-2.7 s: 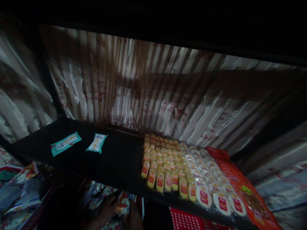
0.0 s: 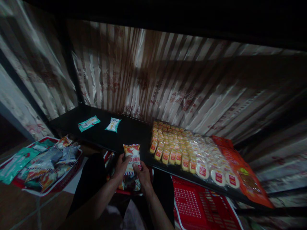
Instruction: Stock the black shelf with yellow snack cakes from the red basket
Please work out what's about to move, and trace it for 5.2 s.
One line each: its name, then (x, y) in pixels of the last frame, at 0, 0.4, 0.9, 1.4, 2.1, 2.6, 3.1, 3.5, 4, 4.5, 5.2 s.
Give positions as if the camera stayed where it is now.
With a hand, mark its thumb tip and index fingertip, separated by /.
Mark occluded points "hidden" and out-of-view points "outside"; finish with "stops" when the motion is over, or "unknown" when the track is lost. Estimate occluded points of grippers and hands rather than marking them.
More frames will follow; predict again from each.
white and orange snack packet with striped ends: (132, 160) (134, 162) (136, 152) (134, 160) (135, 157) (140, 151) (145, 148) (144, 147) (138, 144) (135, 140) (135, 137)
left hand: (130, 155)/(127, 154) (131, 160)/(129, 159) (126, 156)/(123, 153) (127, 150)/(130, 150) (134, 155)/(133, 155) (137, 150)/(136, 150) unknown
right hand: (134, 164)/(134, 161) (141, 161)/(143, 158) (148, 148)/(146, 145) (141, 148)/(136, 146) (143, 151)/(147, 144) (146, 159)/(145, 155) (149, 155)/(149, 151) (145, 156)/(146, 150) (137, 154)/(141, 145) (138, 153)/(135, 144) (137, 147)/(138, 139)

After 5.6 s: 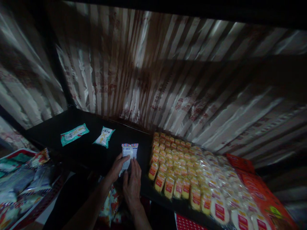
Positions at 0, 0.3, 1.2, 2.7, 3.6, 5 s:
white and orange snack packet with striped ends: (129, 158) (131, 155) (135, 150) (143, 136) (147, 137) (145, 138)
left hand: (129, 156)/(129, 153) (130, 152)/(131, 150) (133, 151)/(131, 148) (140, 138)/(140, 135) (143, 138)/(143, 135) (131, 158)/(135, 156)
right hand: (127, 172)/(131, 160) (126, 168)/(134, 156) (138, 156)/(141, 152) (140, 149)/(141, 140) (143, 149)/(144, 140) (132, 164)/(133, 155)

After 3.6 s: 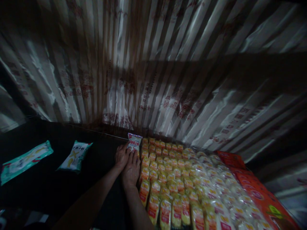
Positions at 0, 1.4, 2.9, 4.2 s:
left hand: (129, 148)/(129, 143) (113, 179)/(119, 175) outside outside
right hand: (130, 162)/(131, 150) (115, 187)/(116, 173) outside outside/(90, 228)

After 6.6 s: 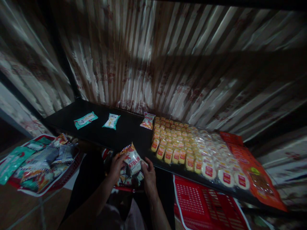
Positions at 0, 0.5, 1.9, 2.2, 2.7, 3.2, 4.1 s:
white and orange snack packet with striped ends: (131, 160) (138, 157) (137, 156) (139, 159) (141, 157) (131, 155) (137, 148)
left hand: (127, 154)/(126, 154) (128, 155)/(128, 156) (125, 159)/(126, 162) (122, 155)/(124, 152) (137, 160)/(135, 151) (131, 155)/(129, 150) (131, 147)/(132, 143)
right hand: (143, 162)/(145, 158) (144, 162)/(143, 159) (141, 155)/(143, 152) (142, 155)/(144, 152) (144, 153)/(143, 149) (145, 155)/(140, 152) (139, 150)/(137, 146)

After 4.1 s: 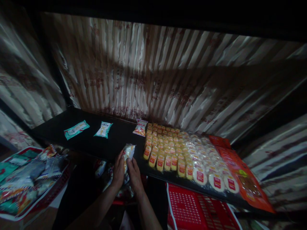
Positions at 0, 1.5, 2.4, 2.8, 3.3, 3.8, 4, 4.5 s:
white and orange snack packet with striped ends: (128, 157) (133, 147) (136, 140) (138, 135) (140, 132) stops
left hand: (122, 156)/(123, 151) (131, 146)/(130, 146) (132, 144)/(131, 138) (134, 140)/(133, 135) (136, 136)/(136, 131) stops
right hand: (129, 159)/(128, 154) (135, 153)/(138, 149) (136, 148)/(140, 144) (138, 144)/(138, 140) (139, 140)/(140, 136) stops

